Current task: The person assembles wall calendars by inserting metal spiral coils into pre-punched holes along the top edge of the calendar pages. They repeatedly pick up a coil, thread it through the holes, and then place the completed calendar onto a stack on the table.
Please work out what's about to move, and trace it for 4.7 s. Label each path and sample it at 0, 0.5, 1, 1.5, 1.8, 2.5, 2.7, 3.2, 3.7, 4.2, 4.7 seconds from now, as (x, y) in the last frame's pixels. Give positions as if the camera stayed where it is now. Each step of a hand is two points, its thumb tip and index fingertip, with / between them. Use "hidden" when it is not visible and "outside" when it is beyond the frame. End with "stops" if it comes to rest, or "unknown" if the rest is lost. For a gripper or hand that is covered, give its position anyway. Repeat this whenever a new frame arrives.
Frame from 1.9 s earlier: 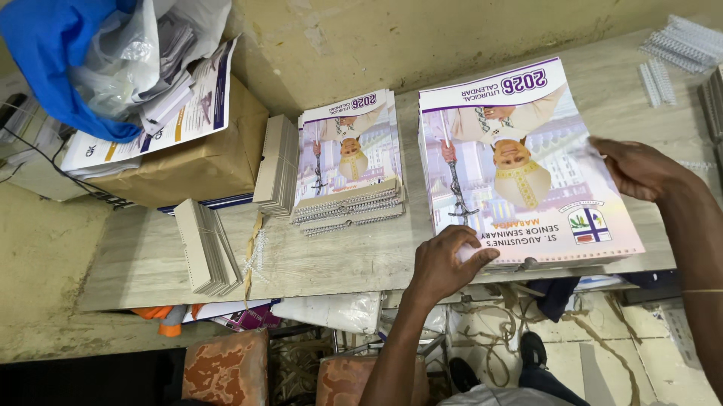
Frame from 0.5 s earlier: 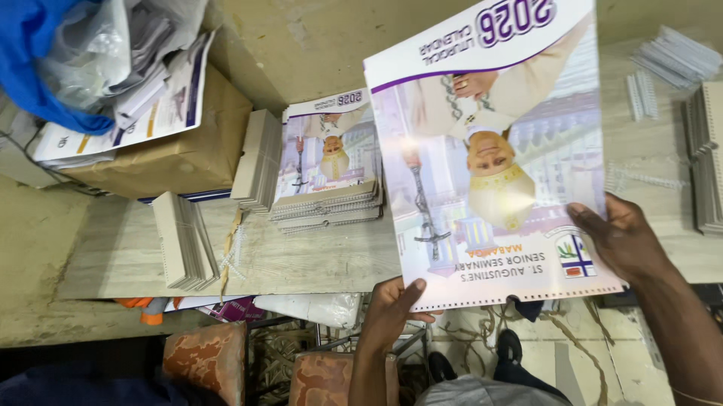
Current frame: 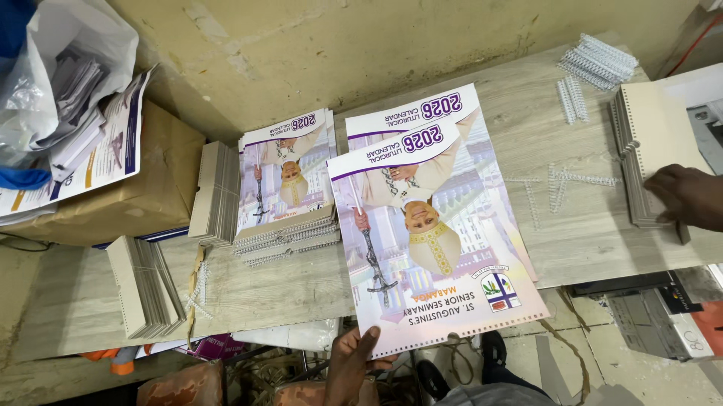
punched cardboard strip: (653, 135) (570, 212) (497, 279) (469, 315) (435, 326) (442, 310) (437, 316) (430, 324) (431, 326) (430, 326) (439, 324)
white wire binding coil: hidden hidden hidden hidden hidden hidden (485, 308) (411, 356) (413, 343) (405, 344) (415, 342)
left hand: (377, 333)/(388, 331) (384, 334)/(394, 333) (372, 343)/(386, 339) (366, 355)/(380, 350) (369, 350)/(382, 351) (370, 346)/(381, 348) (373, 347)/(380, 352) (373, 346)/(381, 350) (382, 355)/(382, 348) (381, 354)/(382, 366) (381, 343)/(374, 331)

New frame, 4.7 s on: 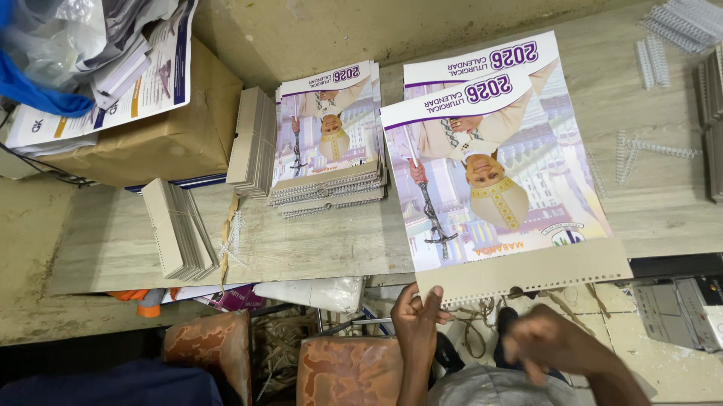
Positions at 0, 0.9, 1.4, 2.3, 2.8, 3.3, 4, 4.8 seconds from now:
2026 liturgical calendar: (494, 183) (481, 179) (483, 177) (478, 178) (487, 181) (325, 158) stops
punched cardboard strip: (523, 273) (494, 274) (495, 271) (488, 271) (501, 274) (318, 226) (326, 203) (327, 205)
white wire binding coil: (472, 298) (441, 298) (443, 294) (436, 292) (447, 298) (273, 251) (294, 219) (296, 221)
white wire binding coil: hidden (544, 286) (542, 286) (538, 285) (549, 290) (361, 239) (351, 212) (356, 213)
left hand: (439, 295)/(425, 286) (495, 289)/(508, 305) (513, 295)/(513, 305) (512, 291)/(515, 299) (456, 297)/(448, 309) (266, 243)/(262, 246) (286, 211)/(291, 225) (356, 234)/(341, 227)
right hand: (513, 320)/(521, 350) (545, 304)/(525, 292) (551, 312)/(521, 298) (576, 282)/(571, 284) (562, 284)/(552, 316) (374, 234)/(363, 267) (355, 206)/(361, 219) (377, 245)/(375, 245)

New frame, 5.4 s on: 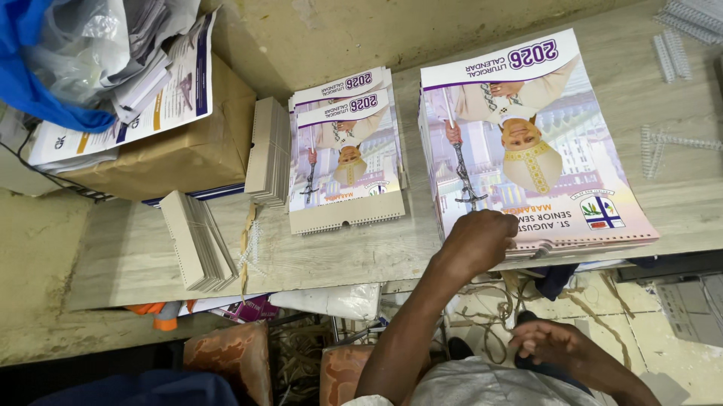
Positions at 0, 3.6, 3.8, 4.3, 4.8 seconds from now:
2026 liturgical calendar: (525, 144) (539, 181) stops
punched cardboard strip: hidden (613, 207) (596, 264) (585, 273) (581, 281)
left hand: (503, 248)/(500, 249) (487, 300)/(492, 312) (487, 299)/(492, 313) (465, 303)/(475, 314) (468, 307)/(474, 304)
right hand: (529, 351)/(513, 344) outside outside/(692, 262) (704, 269)/(696, 263) (690, 276)/(678, 271)

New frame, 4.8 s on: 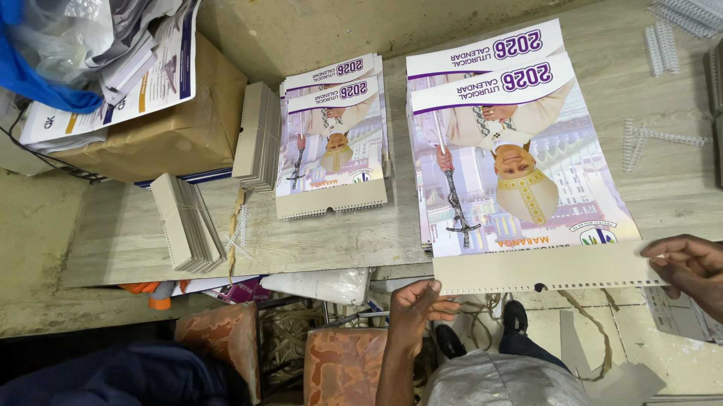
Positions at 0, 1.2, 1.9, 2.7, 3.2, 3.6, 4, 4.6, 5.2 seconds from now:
white wire binding coil: hidden hidden hidden (638, 97) (482, 288) (457, 292) (486, 288) (486, 284) (494, 285)
white wire binding coil: (672, 138) (705, 62) hidden hidden hidden hidden hidden hidden hidden
left hand: (440, 290)/(449, 288) (433, 295)/(437, 294) (438, 289)/(439, 287) (440, 289)/(444, 292) (447, 286)/(451, 290) (456, 296)/(451, 284) (459, 291)/(456, 288) (464, 287)/(467, 288) (475, 289)/(472, 294)
right hand: (658, 267)/(647, 263) (689, 90)/(685, 86) (626, 119)/(618, 122) (629, 113)/(629, 82) (496, 303)/(466, 293) (496, 318)/(468, 295) (492, 290)/(483, 302) (522, 271)/(523, 293) (554, 339)/(571, 368)

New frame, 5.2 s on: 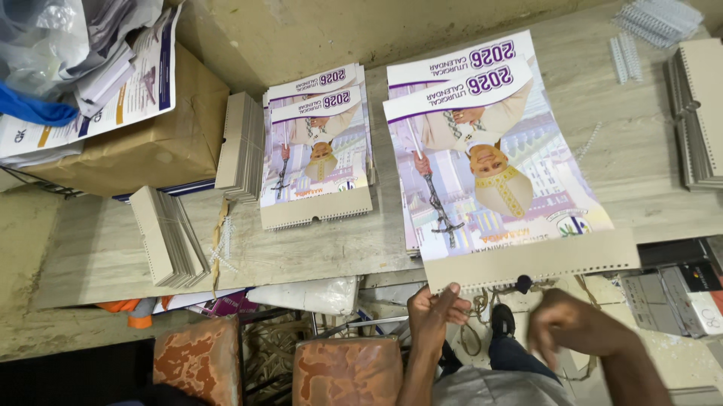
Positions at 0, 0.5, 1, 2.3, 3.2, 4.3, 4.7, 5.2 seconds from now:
punched cardboard strip: (531, 262) (523, 261) (523, 261) (523, 261) (523, 261) (523, 261) (523, 261) (501, 268)
white wire binding coil: (474, 290) (480, 279) (480, 279) (480, 279) (480, 279) (480, 279) (480, 279) (448, 283)
white wire binding coil: hidden (606, 151) (704, 109) (611, 117) (608, 113) hidden hidden (568, 273)
white wire binding coil: hidden (586, 117) (636, 95) (600, 98) (609, 99) (647, 154) stops
left hand: (459, 294)/(456, 299) (386, 306)/(398, 307) (691, 163)/(604, 103) (587, 119)/(586, 99) (596, 114)/(586, 95) (461, 279)/(465, 313) (484, 313)/(484, 325) (461, 286)/(459, 289)
right hand: (535, 341)/(552, 369) (612, 143)/(605, 152) (644, 128)/(626, 152) (610, 135)/(612, 122) (628, 112)/(614, 121) (629, 101)/(628, 103) (414, 186)/(426, 179) (567, 272)/(542, 283)

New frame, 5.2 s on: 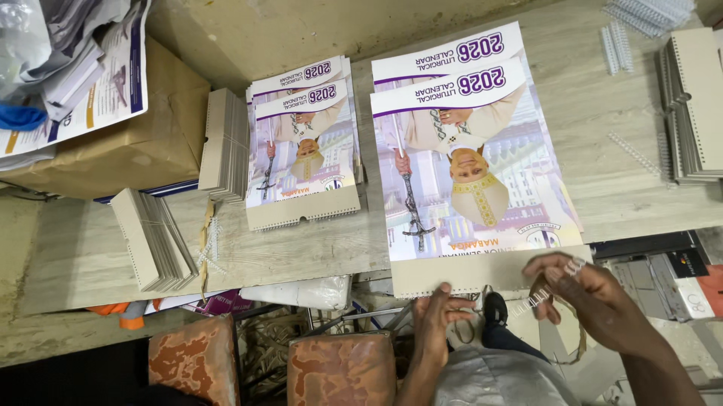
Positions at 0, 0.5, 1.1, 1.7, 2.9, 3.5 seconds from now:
2026 liturgical calendar: (471, 171) (475, 172) (473, 168) (468, 167) (294, 165) (278, 166)
punched cardboard strip: (490, 272) (494, 269) (494, 264) (485, 259) (311, 261) (285, 224)
white wire binding coil: (435, 293) (441, 294) (438, 290) (435, 284) (250, 296) (247, 247)
white wire binding coil: (556, 283) (562, 295) (545, 282) (531, 279) (350, 282) (309, 235)
left hand: (449, 293)/(448, 293) (490, 282)/(507, 301) (510, 293)/(506, 297) (497, 283)/(497, 298) (245, 283)/(250, 280) (258, 235)/(249, 250)
right hand: (554, 282)/(530, 292) (528, 300)/(520, 304) (520, 296)/(542, 335) (567, 280)/(560, 286) (382, 268)/(373, 303) (339, 230)/(339, 237)

